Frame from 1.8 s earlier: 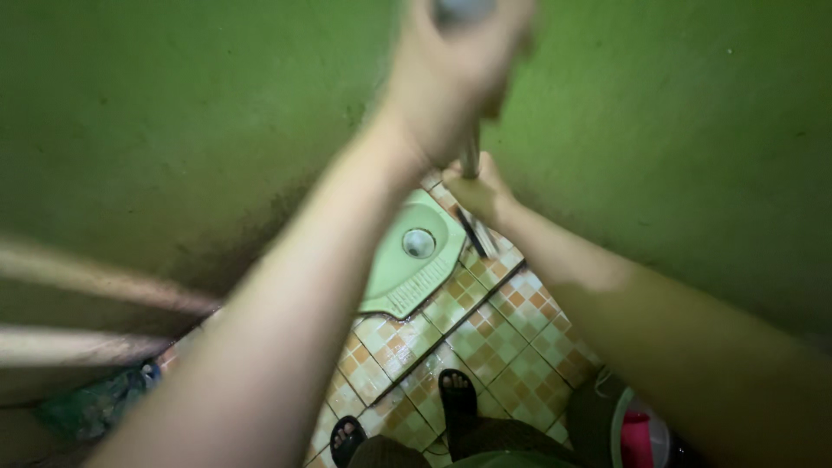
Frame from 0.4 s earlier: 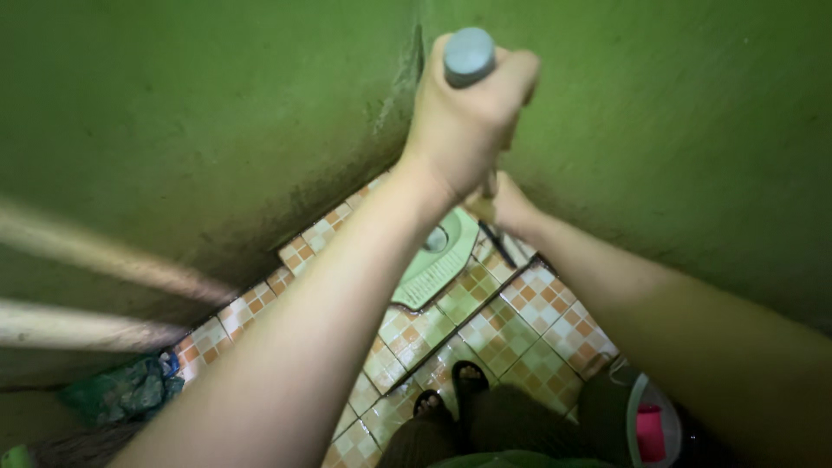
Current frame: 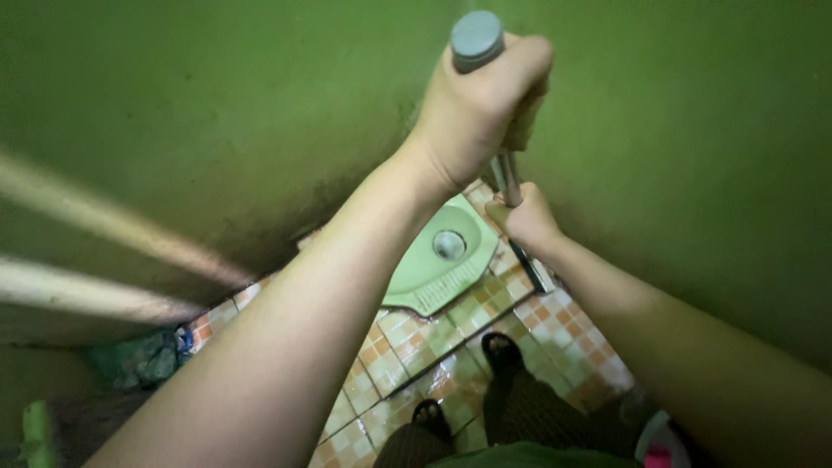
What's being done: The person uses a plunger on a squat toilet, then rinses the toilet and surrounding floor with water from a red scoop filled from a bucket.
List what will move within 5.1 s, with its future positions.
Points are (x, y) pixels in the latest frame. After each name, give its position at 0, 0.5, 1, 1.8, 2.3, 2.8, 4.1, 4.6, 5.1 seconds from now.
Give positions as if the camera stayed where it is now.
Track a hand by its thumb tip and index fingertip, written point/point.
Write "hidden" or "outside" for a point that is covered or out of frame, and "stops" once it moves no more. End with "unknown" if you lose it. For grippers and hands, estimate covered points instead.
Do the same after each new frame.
long-handled floor brush: (507, 179) (489, 167) (500, 155) (503, 160) (512, 120) (495, 157) (481, 157) (454, 155) (462, 161)
left hand: (541, 51)/(524, 104) (531, 63)/(517, 91) outside/(471, 16) outside/(458, 32) (609, 106)/(571, 138) outside/(478, 22) outside/(446, 29) (468, 13)/(467, 75) (469, 9)/(472, 77)
right hand: (489, 208)/(500, 223) (448, 181)/(460, 178) (478, 191)/(491, 199) (483, 200)/(493, 208) (462, 179)/(471, 185) (470, 191)/(476, 199) (462, 190)/(468, 201) (429, 187)/(442, 181) (440, 195)/(416, 177)

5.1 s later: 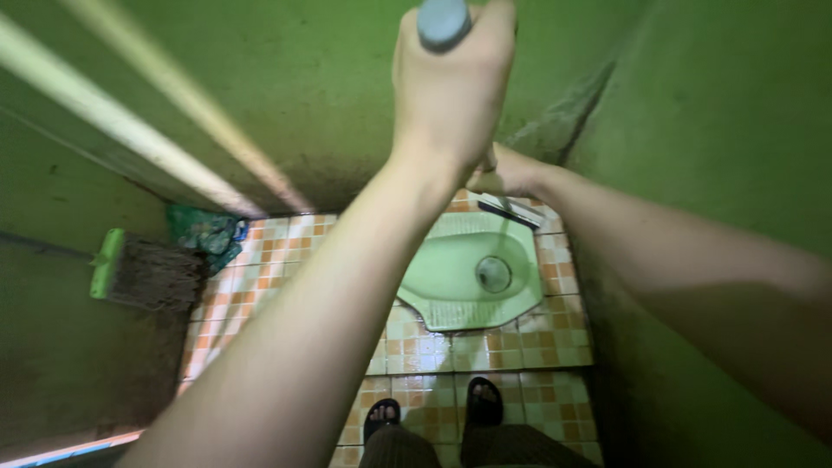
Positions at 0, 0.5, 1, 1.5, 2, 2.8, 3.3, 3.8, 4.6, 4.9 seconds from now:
long-handled floor brush: (487, 159) (486, 158) (496, 199) (522, 136) (559, 209) (553, 258) (648, 314) (732, 259) (809, 223) (781, 214)
left hand: outside/(492, 74) (479, 26)/(470, 85) (536, 28)/(517, 88) (568, 131)/(553, 167) (639, 145)/(605, 185) (621, 190)/(586, 209) (744, 291)/(702, 285) (746, 288)/(712, 275) (824, 237)/(795, 231) (798, 222)/(768, 228)
right hand: (468, 187)/(450, 164) (476, 191)/(492, 190) (460, 183)/(456, 157) (481, 162)/(479, 150) (511, 212)/(516, 203) (523, 274)/(535, 279) (583, 315)/(624, 294) (690, 342)/(674, 344) (764, 265)/(754, 260) outside

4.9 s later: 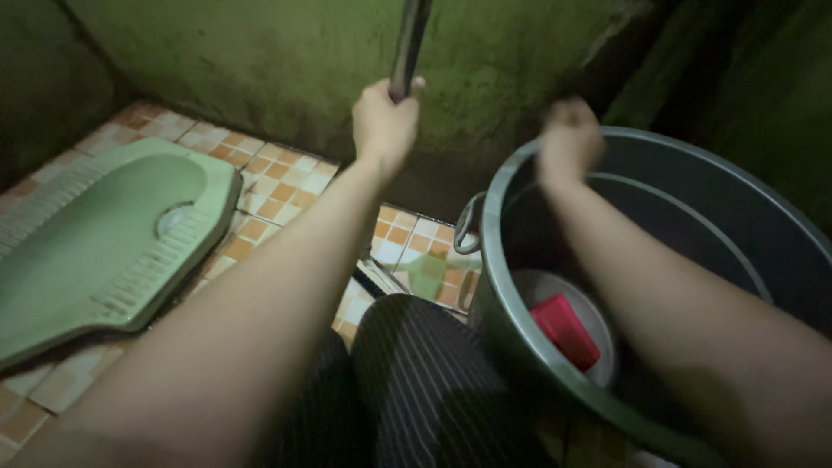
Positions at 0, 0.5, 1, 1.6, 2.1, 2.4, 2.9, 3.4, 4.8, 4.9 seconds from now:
long-handled floor brush: (402, 81) (383, 52) (362, 44) (287, 132) (82, 154) outside outside outside outside outside
red plastic water scoop: (564, 333) (598, 248) (568, 256) (572, 239) outside outside outside outside hidden hidden
left hand: (422, 79)/(408, 107) (397, 20)/(393, 34) (379, 46)/(375, 58) (320, 119)/(318, 142) outside/(40, 25) outside outside outside outside outside
right hand: (558, 111)/(564, 113) (557, 193)/(552, 208) (575, 214)/(573, 221) (583, 194)/(582, 229) (461, 332)/(474, 362) (375, 400)/(394, 424) (300, 461)/outside (166, 387)/(194, 414) (30, 304)/(79, 271) (51, 281)/(93, 260)

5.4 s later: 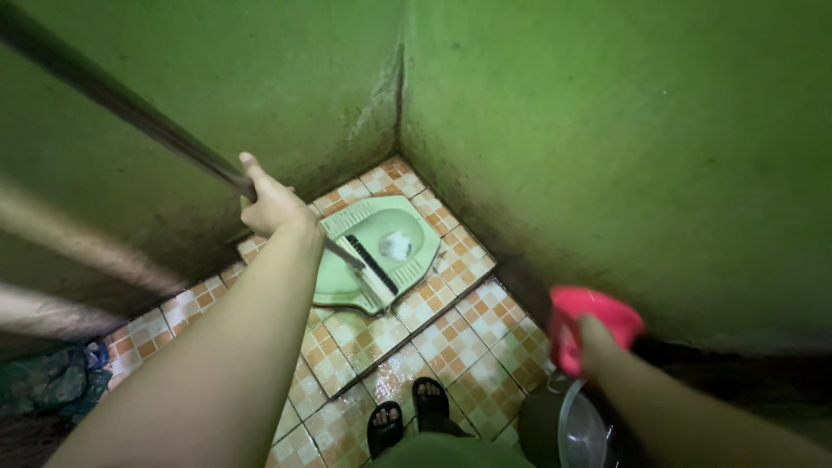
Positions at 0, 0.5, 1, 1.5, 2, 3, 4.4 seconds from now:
long-handled floor brush: (237, 179) (61, 250) outside hidden hidden outside hidden
red plastic water scoop: (591, 325) (526, 358) (240, 243) outside outside hidden outside
left hand: (242, 155)/(277, 182) (152, 200)/(157, 212) outside outside unknown
right hand: (571, 317)/(563, 317) (533, 370)/(535, 376) (249, 251)/(243, 257) outside unknown

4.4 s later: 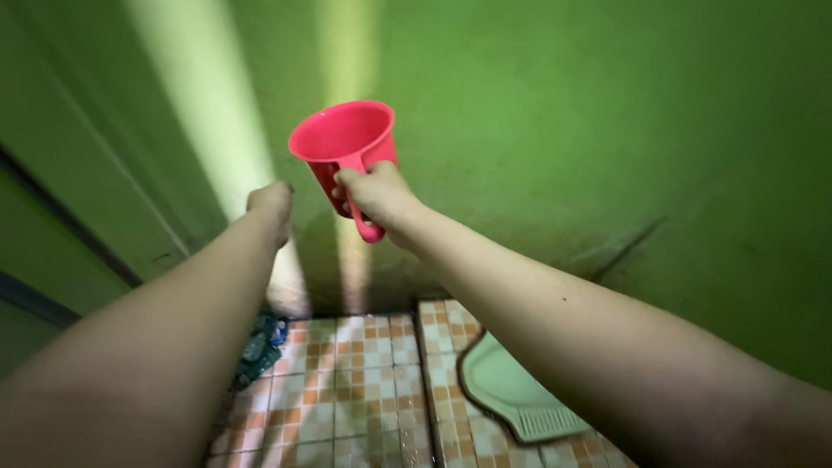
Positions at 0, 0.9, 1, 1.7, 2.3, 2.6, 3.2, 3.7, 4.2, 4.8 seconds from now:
red plastic water scoop: (347, 153) (585, 282) (613, 297) outside outside outside outside outside outside (633, 309)
left hand: (288, 185)/(280, 196) (505, 276)/(492, 280) (534, 286)/(521, 289) (672, 393)/(647, 395) (792, 423)/(775, 424) (813, 436)/(798, 402) outside/(821, 450) (807, 457)/(787, 427) (692, 373)/(673, 368) (550, 328)/(536, 328)
right hand: (341, 173)/(340, 189) (577, 294)/(568, 307) (607, 308)/(597, 319) outside/(732, 466) outside outside outside outside outside (642, 307)/(646, 314)

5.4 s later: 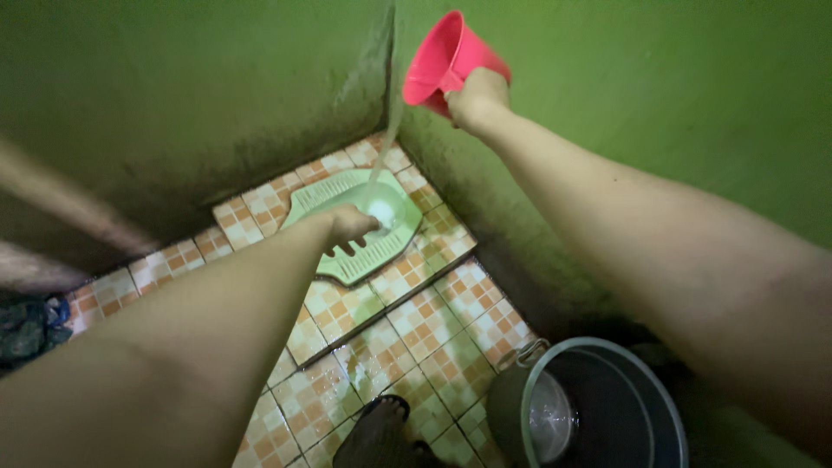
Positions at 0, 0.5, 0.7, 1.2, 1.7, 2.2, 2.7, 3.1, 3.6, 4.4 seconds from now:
red plastic water scoop: (452, 68) (375, 90) (339, 89) (303, 70) outside outside (405, 90) (468, 137) (534, 261) (541, 301)
left hand: (380, 224)/(370, 228) (421, 101)/(425, 131) (393, 114)/(399, 123) (339, 152)/(339, 142) (364, 121)/(367, 95) (410, 82)/(407, 69) (422, 90)/(425, 129) (460, 132)/(448, 176) (518, 255)/(506, 266) (521, 198)/(517, 200)
right hand: (448, 93)/(459, 101) (429, 112)/(409, 139) (396, 122)/(386, 136) (383, 123)/(371, 123) (407, 78)/(392, 67) (428, 62)/(417, 54) (423, 91)/(404, 135) (462, 149)/(444, 170) (529, 276)/(517, 292) (531, 302)/(529, 307)

